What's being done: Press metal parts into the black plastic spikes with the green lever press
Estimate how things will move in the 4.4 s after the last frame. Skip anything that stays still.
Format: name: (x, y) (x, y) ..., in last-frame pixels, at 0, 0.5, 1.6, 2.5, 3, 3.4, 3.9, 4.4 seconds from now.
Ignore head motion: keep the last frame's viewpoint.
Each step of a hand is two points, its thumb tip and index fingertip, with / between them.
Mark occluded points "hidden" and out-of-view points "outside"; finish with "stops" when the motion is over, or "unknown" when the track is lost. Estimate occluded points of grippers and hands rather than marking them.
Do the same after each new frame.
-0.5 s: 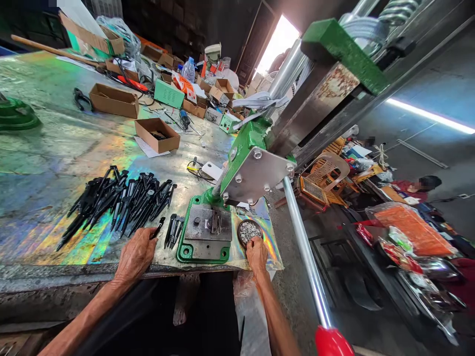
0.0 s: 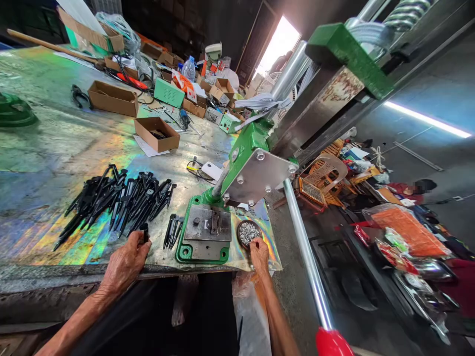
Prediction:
black plastic spike: (145, 235) (146, 236) (174, 246) (187, 229) (199, 215) (209, 213) (210, 214) (213, 214)
small metal pin: hidden hidden (189, 256) (197, 243) hidden hidden hidden hidden
left hand: (149, 242)/(148, 236) (159, 237)/(153, 238) (182, 240)/(179, 248) (198, 234)/(195, 235) (209, 219)/(205, 219) (215, 214)/(213, 216) (216, 215)/(213, 218) (214, 218)/(210, 222)
right hand: (250, 237)/(250, 244) (248, 239)/(249, 245) (191, 260)/(194, 267) (198, 248)/(201, 254) (213, 246)/(212, 244) (246, 266)/(243, 263) (249, 270)/(245, 269) (260, 273)/(256, 268)

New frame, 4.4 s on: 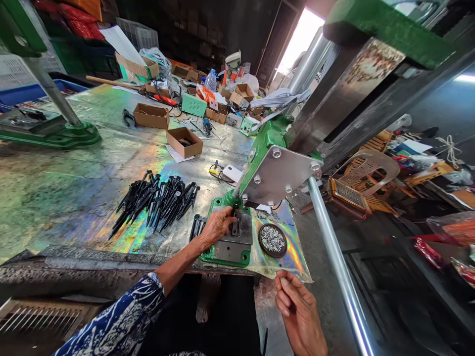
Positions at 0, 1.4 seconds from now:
steel press lever with red knob: (341, 269) (306, 256)
right hand: (283, 280)/(279, 274) (297, 285)/(286, 279)

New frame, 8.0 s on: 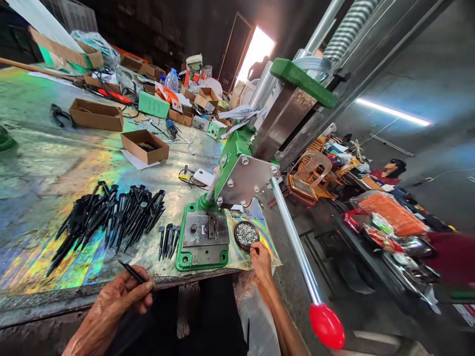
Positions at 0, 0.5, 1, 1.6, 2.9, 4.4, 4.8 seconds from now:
black plastic spike: (136, 275) (143, 286) (149, 283) (202, 249) (186, 249) (192, 238) (202, 219)
small metal pin: hidden hidden hidden (233, 251) (204, 257) (205, 245) hidden
left hand: (157, 282)/(147, 277) (159, 290)/(157, 288) (164, 287)/(162, 285) (215, 255)/(211, 256) (196, 247)/(195, 249) (201, 239)/(200, 242) (207, 223)/(207, 225)

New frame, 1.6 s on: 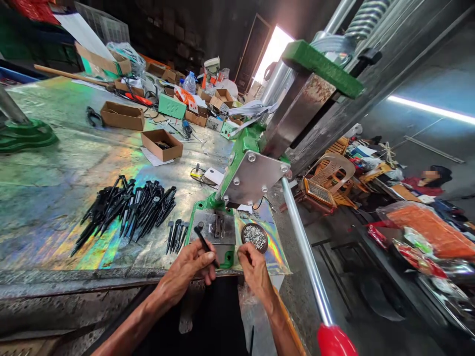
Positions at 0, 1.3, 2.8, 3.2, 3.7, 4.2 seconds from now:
black plastic spike: (206, 246) (190, 245) (197, 235) (208, 217) (211, 216) (213, 218)
small metal pin: (237, 252) (207, 255) (209, 243) hidden hidden hidden
left hand: (217, 254)/(215, 255) (199, 244)/(199, 246) (205, 236)/(205, 240) (213, 221)/(213, 224) (216, 220)/(216, 221) (216, 221)/(217, 223)
right hand: (241, 253)/(239, 258) (212, 256)/(211, 256) (209, 244)/(212, 242) (228, 244)/(231, 241) (279, 260)/(280, 254) (285, 265)/(285, 260)

